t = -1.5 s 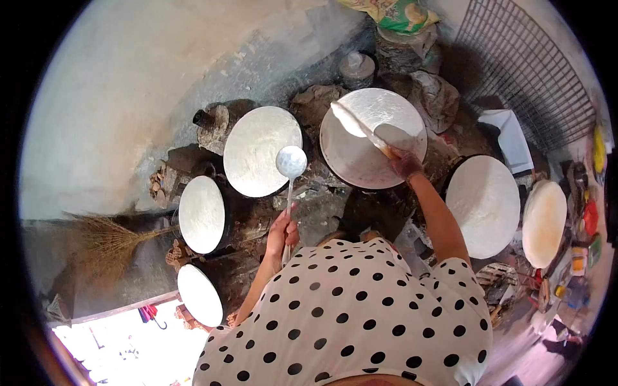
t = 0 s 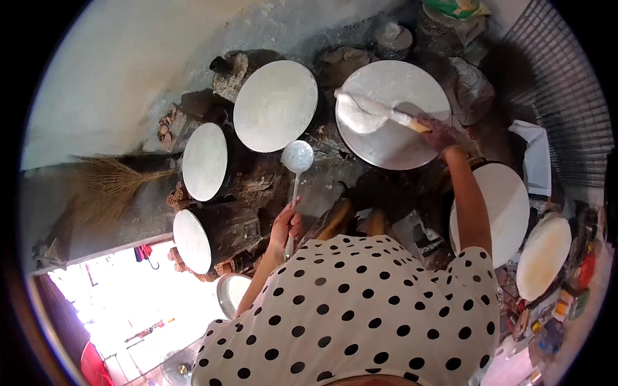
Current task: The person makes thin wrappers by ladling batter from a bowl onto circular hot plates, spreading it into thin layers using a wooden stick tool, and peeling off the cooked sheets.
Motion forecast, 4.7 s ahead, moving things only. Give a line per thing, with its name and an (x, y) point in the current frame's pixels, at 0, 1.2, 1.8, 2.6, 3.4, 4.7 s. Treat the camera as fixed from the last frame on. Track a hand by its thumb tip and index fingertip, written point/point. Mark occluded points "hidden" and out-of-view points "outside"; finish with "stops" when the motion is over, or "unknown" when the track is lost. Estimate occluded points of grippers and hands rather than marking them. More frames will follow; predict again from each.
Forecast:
metal ladle: hidden (261, 212) (253, 210) (302, 199) (305, 198) (358, 142)
wooden spreading stick: (391, 114) (360, 152) (402, 159) (375, 170) (439, 141) (421, 166)
right hand: (425, 133)/(419, 118) (343, 167)/(344, 171) (379, 177)/(381, 182) (388, 203)/(391, 205) (424, 175)/(431, 167) (411, 200)/(416, 188)

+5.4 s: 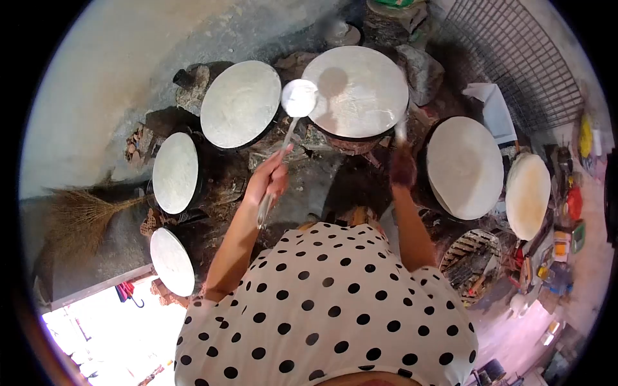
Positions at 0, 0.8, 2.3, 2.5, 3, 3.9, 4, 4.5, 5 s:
metal ladle: (292, 127) (274, 164) (364, 209) (372, 200) (410, 201) (294, 338) (277, 354) (277, 342) (250, 359)
wooden spreading stick: (401, 130) (369, 175) (446, 181) (502, 89) (545, 243) (307, 238) (272, 292) (275, 339) (269, 347)
thin round white wrapper: (464, 168) (464, 168) (477, 165) (507, 145) (532, 199) stops
left hand: (281, 158)/(293, 151) (261, 207)/(274, 194) (354, 240)/(361, 227) (361, 231)/(368, 220) (398, 229)/(402, 219) (300, 343)/(297, 340) (293, 363)/(289, 355) (284, 345)/(285, 343) (256, 360)/(254, 357)
right hand: (389, 153)/(394, 144) (392, 212)/(397, 205) (474, 192)/(475, 187) (528, 169)/(531, 168) (539, 233)/(535, 234) (349, 260)/(349, 256) (311, 299)/(309, 294) (279, 336)/(276, 333) (284, 348)/(274, 344)

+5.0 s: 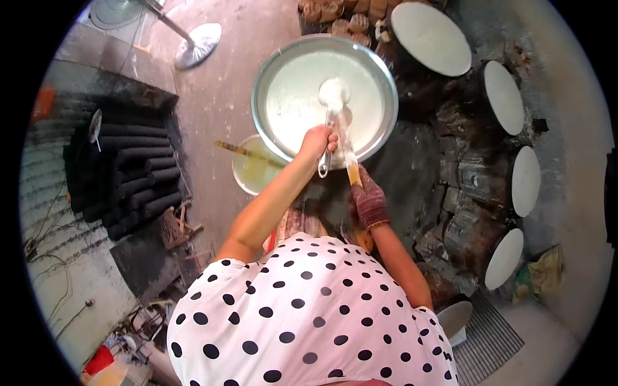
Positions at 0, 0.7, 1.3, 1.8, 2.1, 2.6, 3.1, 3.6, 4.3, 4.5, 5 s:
metal ladle: (330, 116) (353, 112) (478, 291) (450, 345) (444, 343) (487, 321) (494, 313) (497, 311) (490, 305) (491, 307) (490, 299)
wooden spreading stick: (349, 154) (392, 148) (449, 299) (422, 360) (417, 356) (422, 334) (431, 334) (430, 340) (441, 329) (445, 329) (440, 338)
left hand: (332, 128)/(337, 127) (339, 118)/(351, 119) (470, 290)/(469, 290) (450, 343)/(446, 342) (443, 340)/(439, 339) (485, 316)/(487, 315) (496, 305)/(491, 307) (497, 305)/(492, 305) (491, 299)/(486, 300) (490, 302)/(486, 302) (489, 294)/(485, 295)
right hand: (355, 184)/(358, 167) (404, 182)/(411, 169) (422, 314)/(432, 316) (404, 360)/(409, 366) (408, 347)/(406, 351) (422, 323)/(418, 326) (431, 327)/(425, 327) (426, 334)/(422, 336) (431, 327)/(430, 328) (432, 333)/(432, 332) (431, 338)/(432, 339)

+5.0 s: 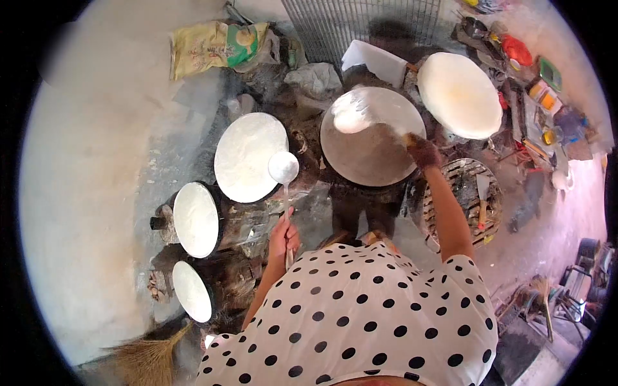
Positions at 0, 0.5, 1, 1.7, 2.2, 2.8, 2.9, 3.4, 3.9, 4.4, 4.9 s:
metal ladle: (286, 191) (291, 193) (290, 196) (296, 224) (283, 240) (259, 257) (260, 255) (276, 245) (315, 229) (328, 228) (321, 232)
wooden spreading stick: (394, 130) (386, 130) (373, 145) (377, 152) (345, 172) (352, 182) (366, 183) (367, 183) (387, 180) (417, 170) (422, 162)
left hand: (285, 219)/(291, 209) (289, 220)/(295, 210) (290, 220)/(296, 211) (298, 245)/(303, 237) (282, 264)/(289, 254) (258, 278)/(265, 270) (260, 276)/(266, 268) (275, 268)/(281, 259) (314, 255)/(320, 244) (331, 256)/(336, 243) (322, 259)/(327, 247)
right hand: (405, 150)/(405, 137) (402, 146)/(402, 135) (399, 155)/(392, 147) (408, 160)/(407, 150) (354, 198)/(358, 196) (352, 206)/(354, 210) (368, 213)/(369, 215) (376, 210)/(377, 210) (406, 207)/(404, 206) (433, 190)/(435, 194) (410, 181)/(411, 168)

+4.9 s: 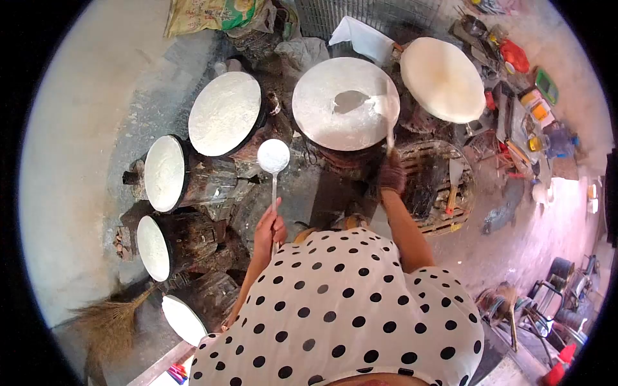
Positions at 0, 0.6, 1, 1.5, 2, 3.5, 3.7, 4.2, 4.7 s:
metal ladle: (274, 183) (275, 184) (276, 181) (295, 133) (287, 132) (202, 347) (208, 351) (225, 359) (216, 335)
wooden spreading stick: (390, 130) (384, 131) (362, 133) (383, 151) (365, 133) (175, 276) (163, 299) (150, 308) (159, 210)
thin round white wrapper: (183, 319) (183, 319) (183, 319) (183, 319) (183, 319) (183, 319) (183, 319) (182, 326) (178, 257)
left hand: (272, 211)/(279, 200) (269, 211)/(277, 201) (271, 208)/(278, 196) (298, 148)/(302, 146) (283, 158)/(293, 153) (214, 353)/(211, 345) (216, 353)/(215, 348) (228, 359)/(228, 355) (225, 339)/(223, 333)
right hand: (374, 147)/(378, 135) (380, 147)/(384, 139) (372, 160)/(373, 147) (391, 178)/(392, 167) (369, 163)/(371, 155) (189, 276)/(191, 268) (171, 301)/(175, 297) (165, 308)/(168, 301) (178, 233)/(183, 223)

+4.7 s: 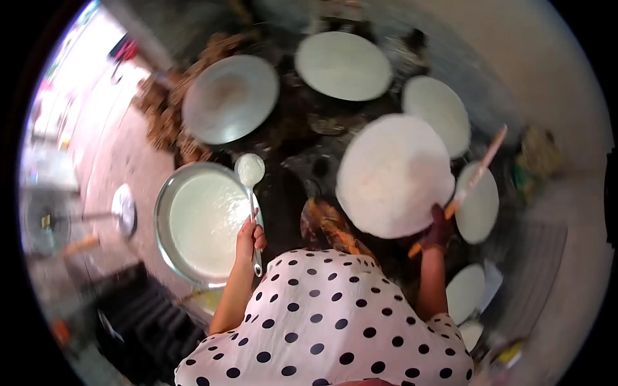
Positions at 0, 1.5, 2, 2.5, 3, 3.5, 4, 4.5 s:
metal ladle: (251, 198) (413, 277) (227, 281) (199, 211) (186, 213) (88, 264) (183, 181) (229, 72)
wooden spreading stick: (465, 189) (472, 337) (298, 211) (213, 204) (213, 205) (120, 167) (217, 145) (276, 62)
thin round white wrapper: (395, 176) (469, 345) hidden hidden hidden hidden hidden hidden
left hand: (253, 220)/(257, 210) (399, 293)/(406, 287) (241, 299)/(238, 287) (202, 220)/(206, 217) (194, 219)/(196, 215) (110, 279)/(106, 264) (194, 197)/(197, 189) (230, 80)/(233, 80)
right hand: (437, 206)/(436, 202) (459, 337)/(463, 338) (342, 237)/(336, 230) (231, 198)/(233, 193) (234, 209)/(229, 201) (161, 145)/(155, 147) (266, 132)/(248, 126) (312, 78)/(305, 65)

